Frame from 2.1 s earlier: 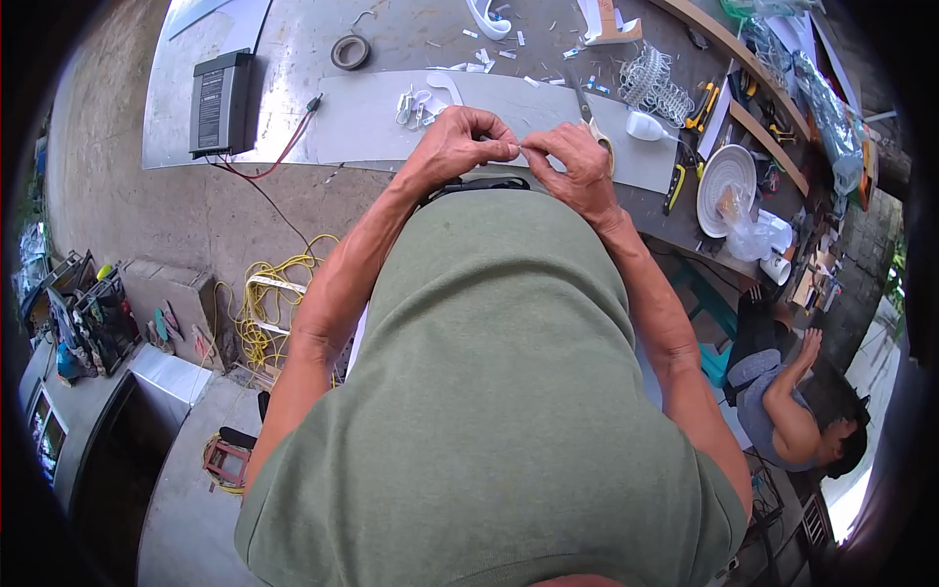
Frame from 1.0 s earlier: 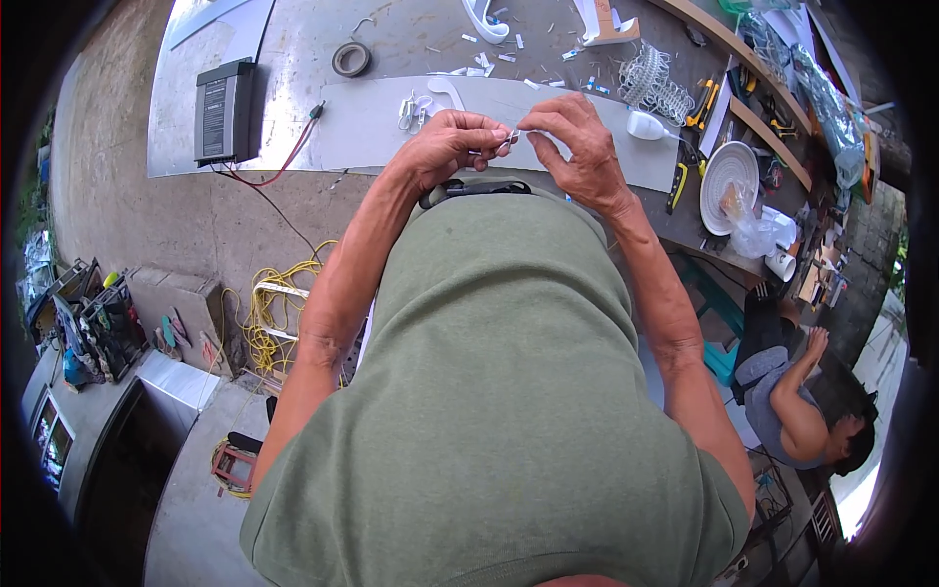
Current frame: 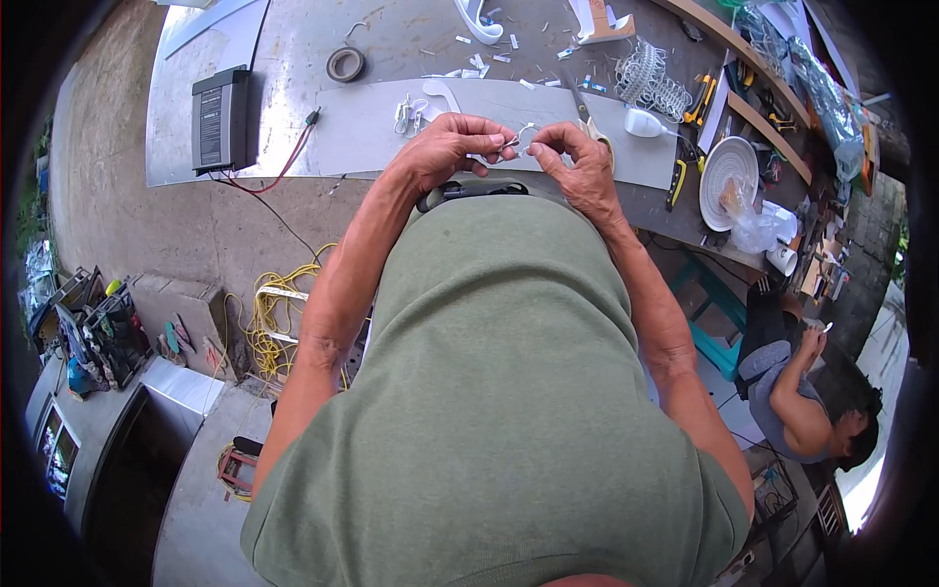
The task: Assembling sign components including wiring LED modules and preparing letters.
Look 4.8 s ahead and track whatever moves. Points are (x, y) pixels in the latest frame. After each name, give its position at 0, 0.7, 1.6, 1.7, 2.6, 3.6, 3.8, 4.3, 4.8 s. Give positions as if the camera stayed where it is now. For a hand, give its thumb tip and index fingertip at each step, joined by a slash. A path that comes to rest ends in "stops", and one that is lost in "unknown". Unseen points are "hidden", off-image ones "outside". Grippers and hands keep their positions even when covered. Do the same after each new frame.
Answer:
string of small white LED modules on thin wires: (521, 136) (512, 139) (493, 138) (494, 142) (494, 134) (501, 144) stops
left hand: (501, 137)/(512, 139) (501, 142)/(499, 139) (481, 126)/(483, 118) (484, 130)/(485, 116) (484, 128)/(483, 95) (482, 148)/(493, 122) (486, 149)/(494, 132) (486, 145)/(489, 127) (485, 156)/(489, 151)
right hand: (534, 151)/(536, 142) (525, 138)/(521, 138) (500, 156)/(498, 148) (507, 154)/(507, 151) (496, 111)/(496, 121) (506, 143)/(504, 147) stops

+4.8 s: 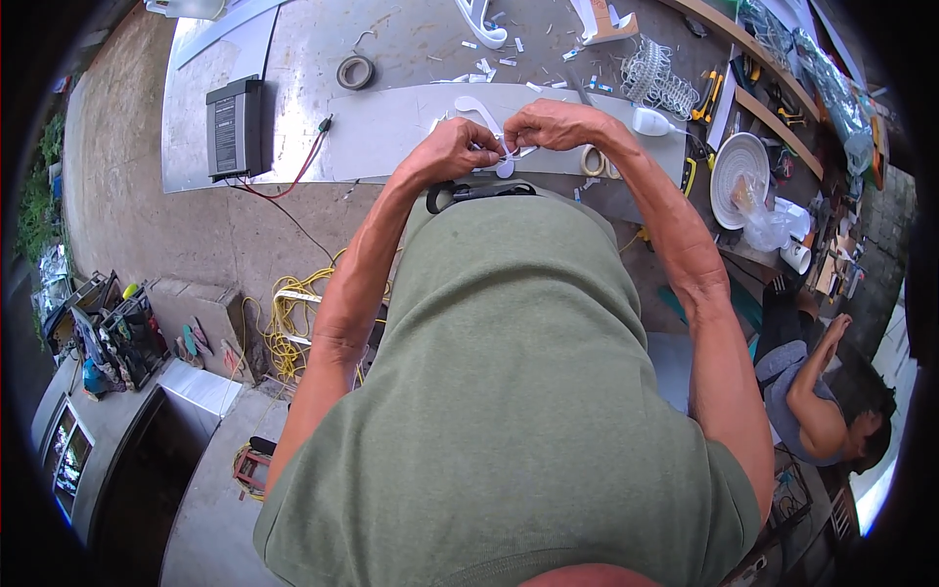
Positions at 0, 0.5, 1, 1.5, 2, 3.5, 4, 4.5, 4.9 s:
string of small white LED modules on thin wires: (511, 151) (498, 142) (509, 133) (516, 137) (517, 140) (532, 125) stops
left hand: (496, 158)/(500, 153) (493, 166)/(491, 159) (490, 153)/(486, 153) (496, 160)/(497, 160) (498, 157)/(496, 161) (514, 138)/(510, 141) (516, 138)/(514, 142) (519, 142)/(513, 144) (519, 149)/(511, 158)
right hand: (521, 145)/(513, 147) (527, 146)/(512, 153) (540, 120)/(533, 111) (518, 157)/(500, 146) (514, 153)/(506, 152) (526, 136)/(523, 140) (528, 139)/(526, 145) (527, 145)/(523, 150) (523, 152)/(519, 154)

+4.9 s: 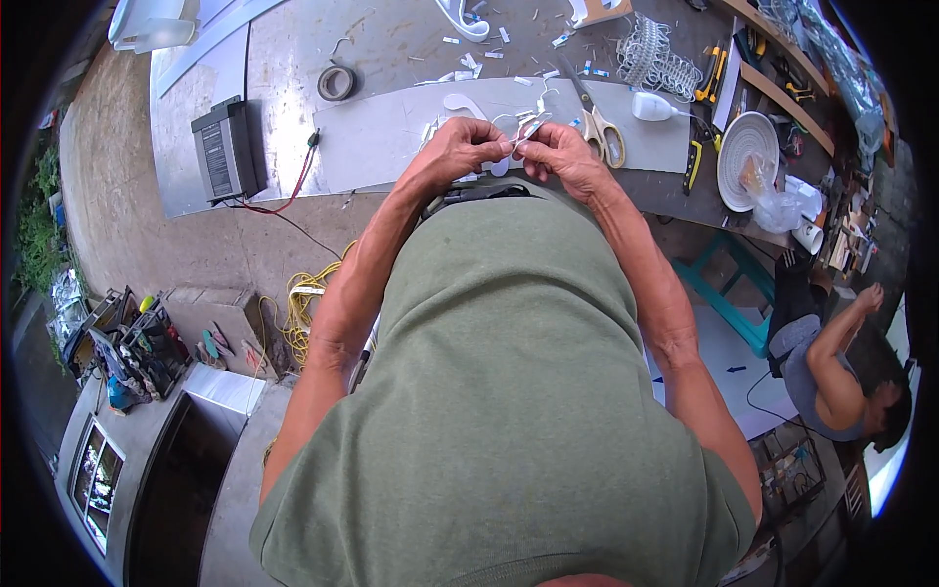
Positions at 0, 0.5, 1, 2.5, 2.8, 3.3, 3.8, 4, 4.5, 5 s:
string of small white LED modules on thin wires: (524, 126) (523, 131) (513, 134) (516, 136) (512, 134) (510, 131) (511, 132) (509, 131) (514, 134) (506, 136)
left hand: (512, 147)/(505, 156) (509, 152)/(501, 150) (504, 150)/(501, 142) (500, 136)/(492, 133) (498, 132)/(497, 139) (495, 132)/(495, 137) (492, 131)/(493, 136) (490, 129)/(491, 135) (489, 142)/(489, 146) (489, 142)/(487, 148)
right hand: (518, 148)/(514, 149) (550, 126)/(545, 115) (523, 140)/(518, 133) (509, 125)/(512, 126) (517, 119)/(514, 125) (516, 131)/(507, 125) (515, 136)/(515, 129) (525, 134)/(521, 130) (532, 144)/(528, 123) (520, 136)/(508, 126)

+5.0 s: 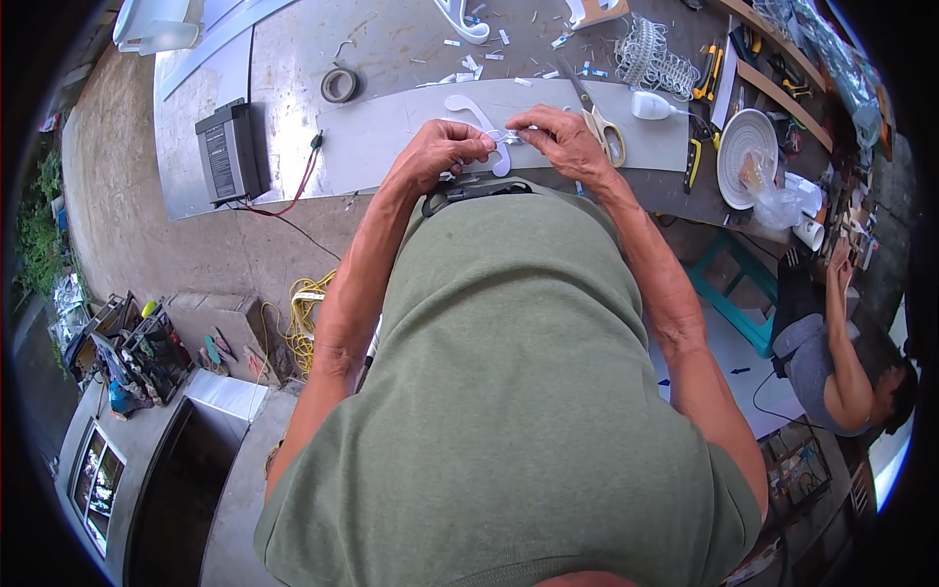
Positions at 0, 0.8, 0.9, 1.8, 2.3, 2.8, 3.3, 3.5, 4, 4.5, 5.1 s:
right hand: (521, 137)/(509, 127) (526, 131)/(513, 129) (526, 130)/(512, 129) (519, 143)/(510, 134) (519, 143)/(512, 137) (517, 147)/(519, 139) (518, 146)/(525, 141) (518, 145)/(525, 139) (516, 142)/(511, 135) stops

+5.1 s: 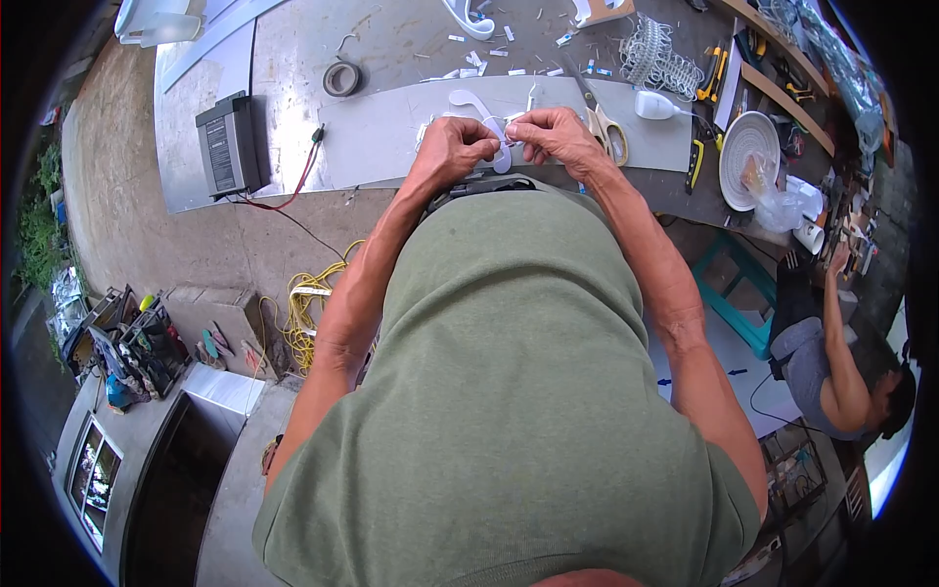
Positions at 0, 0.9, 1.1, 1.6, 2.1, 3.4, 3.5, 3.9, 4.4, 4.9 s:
string of small white LED modules on thin wires: (511, 123) (508, 121) (510, 120) (520, 118) (522, 120) (522, 120) (522, 118) (528, 117) stops
left hand: (495, 144)/(493, 147) (501, 144)/(500, 150) (501, 141)/(502, 147) (505, 135)/(506, 142) (508, 138)/(508, 144) (519, 134)/(517, 139) (519, 129)/(517, 135) (521, 127)/(519, 131) (524, 121)/(522, 131) (518, 119)/(516, 129)
right hand: (509, 126)/(509, 135) (507, 135)/(504, 137) (512, 134)/(504, 135) (527, 154)/(521, 145) (523, 140)/(516, 139) (527, 137)/(524, 139) (526, 137)/(524, 138) (530, 137)/(530, 134) (532, 134)/(528, 138) (528, 135)/(530, 122)

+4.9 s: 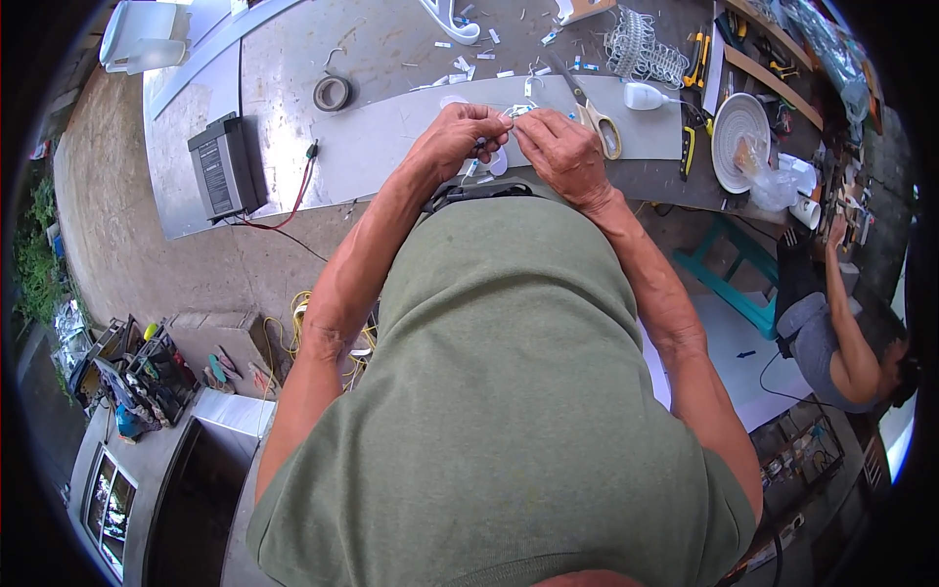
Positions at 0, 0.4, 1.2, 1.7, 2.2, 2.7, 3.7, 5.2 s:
right hand: (521, 136)/(523, 122) (522, 130)/(522, 134) (526, 133)/(523, 143) (522, 132)/(526, 124) (525, 135)/(529, 120) (524, 131)/(524, 128) (537, 125)/(535, 118) (524, 123)/(519, 112)

